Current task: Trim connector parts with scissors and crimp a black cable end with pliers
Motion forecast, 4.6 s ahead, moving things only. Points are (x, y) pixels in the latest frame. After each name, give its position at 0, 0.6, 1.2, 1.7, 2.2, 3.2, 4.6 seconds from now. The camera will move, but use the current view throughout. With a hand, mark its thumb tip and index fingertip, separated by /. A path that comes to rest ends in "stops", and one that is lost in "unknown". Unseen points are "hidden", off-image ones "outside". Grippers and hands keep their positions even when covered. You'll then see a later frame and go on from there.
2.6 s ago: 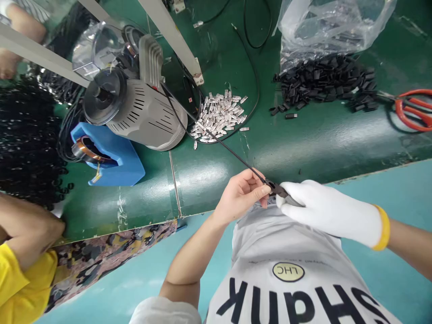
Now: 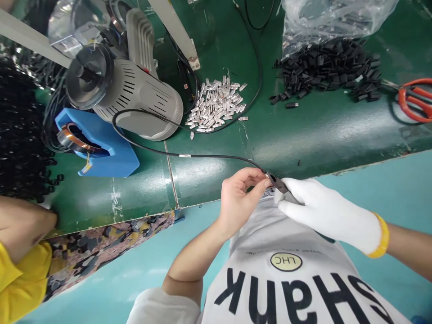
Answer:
green-handled pliers: (289, 193) (285, 194) (294, 187) (291, 181) (289, 185) (301, 185) (300, 173)
black cable with connector: (184, 156) (186, 166) (181, 179) (177, 181) (174, 181) (181, 182) (180, 173)
left hand: (274, 181)/(265, 180) (271, 183)/(263, 180) (269, 181)/(266, 185) (261, 171)/(263, 176) (260, 173)/(262, 180) (273, 177)/(280, 171) (270, 167)/(274, 181)
right hand: (284, 202)/(290, 204) (283, 204)/(287, 206) (298, 208)/(296, 208) (297, 192)/(292, 198) (304, 195)/(297, 201) (301, 193)/(300, 194) (300, 177)/(307, 176)

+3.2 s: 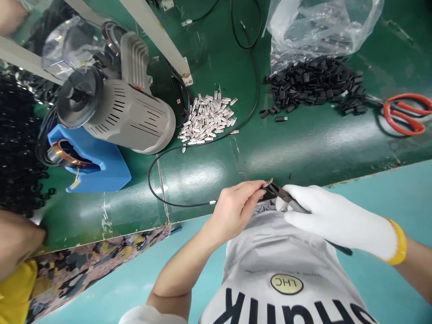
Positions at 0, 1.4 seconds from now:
green-handled pliers: (292, 202) (290, 189)
left hand: (261, 195)/(269, 188) (256, 186)/(262, 200)
right hand: (291, 211)/(290, 211) (290, 193)/(297, 193)

